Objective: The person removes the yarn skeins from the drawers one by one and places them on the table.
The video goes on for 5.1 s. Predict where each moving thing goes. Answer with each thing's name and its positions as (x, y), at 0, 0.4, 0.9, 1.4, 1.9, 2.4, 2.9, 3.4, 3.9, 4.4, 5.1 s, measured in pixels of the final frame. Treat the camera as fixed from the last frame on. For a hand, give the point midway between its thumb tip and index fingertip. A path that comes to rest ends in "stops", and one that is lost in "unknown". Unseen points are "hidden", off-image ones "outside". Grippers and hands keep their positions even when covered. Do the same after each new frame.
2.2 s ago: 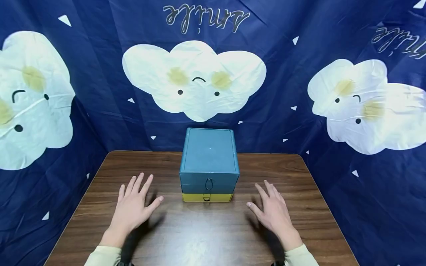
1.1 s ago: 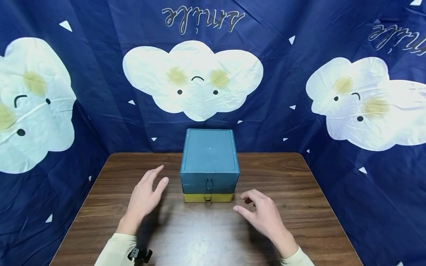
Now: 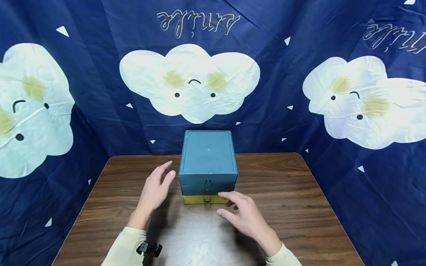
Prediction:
teal drawer with ring pull: (208, 184) (208, 184) (208, 184) (208, 184) (210, 189) (211, 194) (211, 201) (212, 206) (212, 209) stops
left hand: (166, 166) (170, 165) (175, 163) (176, 163) (178, 166) stops
right hand: (212, 204) (207, 202) (204, 198) (202, 197) (205, 203) (207, 209) (208, 217) (208, 224) (207, 227) (209, 216) (208, 194)

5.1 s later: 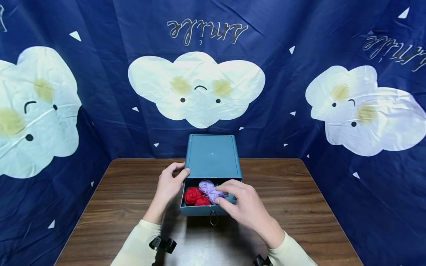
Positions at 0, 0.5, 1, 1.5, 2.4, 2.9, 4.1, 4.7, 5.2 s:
lavender yarn skein: (212, 191) (212, 191) (207, 196) (207, 198) (212, 195) (223, 192) (253, 185) (252, 193) (251, 201)
right hand: (209, 196) (206, 195) (203, 198) (206, 198) (213, 192) (226, 187) (257, 185) (254, 193) (251, 200)

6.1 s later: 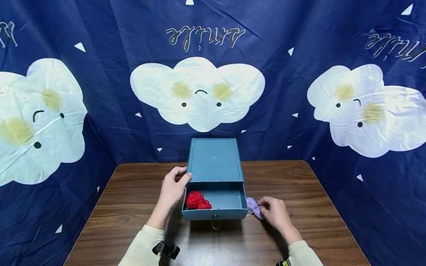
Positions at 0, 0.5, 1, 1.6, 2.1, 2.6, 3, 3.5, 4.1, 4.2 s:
lavender yarn skein: (255, 208) (255, 207) (252, 218) stops
right hand: (255, 207) (255, 209) (256, 201) (255, 191) (247, 191) (238, 198) (233, 200) (223, 203) (210, 205) (208, 205)

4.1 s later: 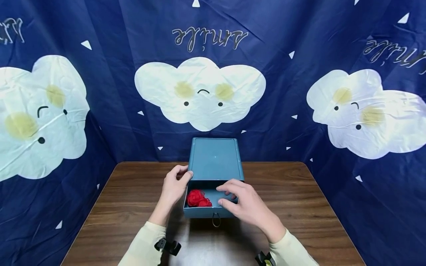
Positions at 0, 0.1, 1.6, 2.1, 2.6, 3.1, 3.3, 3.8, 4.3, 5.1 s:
red yarn skein: (198, 199) (198, 199) (198, 199) (197, 199) (199, 197) (204, 193) (205, 192) (214, 188) (224, 185) (247, 179)
right hand: (211, 198) (210, 198) (194, 202) (196, 202) (199, 201) (205, 197) (208, 195) (215, 192) (228, 190) (251, 185)

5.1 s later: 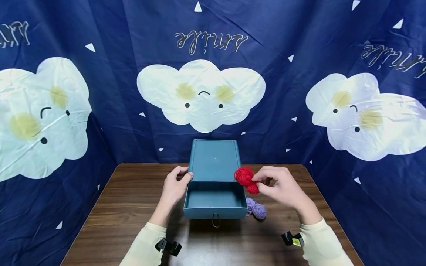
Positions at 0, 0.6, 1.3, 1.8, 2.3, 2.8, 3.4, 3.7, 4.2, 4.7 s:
red yarn skein: (247, 180) (260, 182) (266, 191) (267, 197) (267, 200) (268, 202) stops
right hand: (251, 185) (263, 187) (268, 196) (267, 201) (267, 203) (267, 206) (268, 206) (266, 206) (260, 204) (254, 207)

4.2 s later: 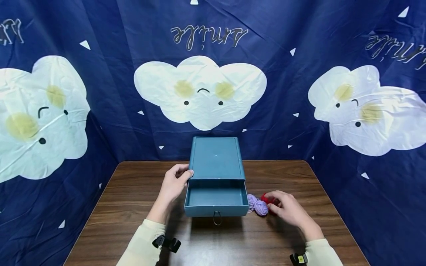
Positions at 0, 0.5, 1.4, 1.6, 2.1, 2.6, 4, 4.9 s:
right hand: (261, 202) (255, 205) (246, 219) (243, 222) (235, 225) (229, 225) (213, 229) (210, 225)

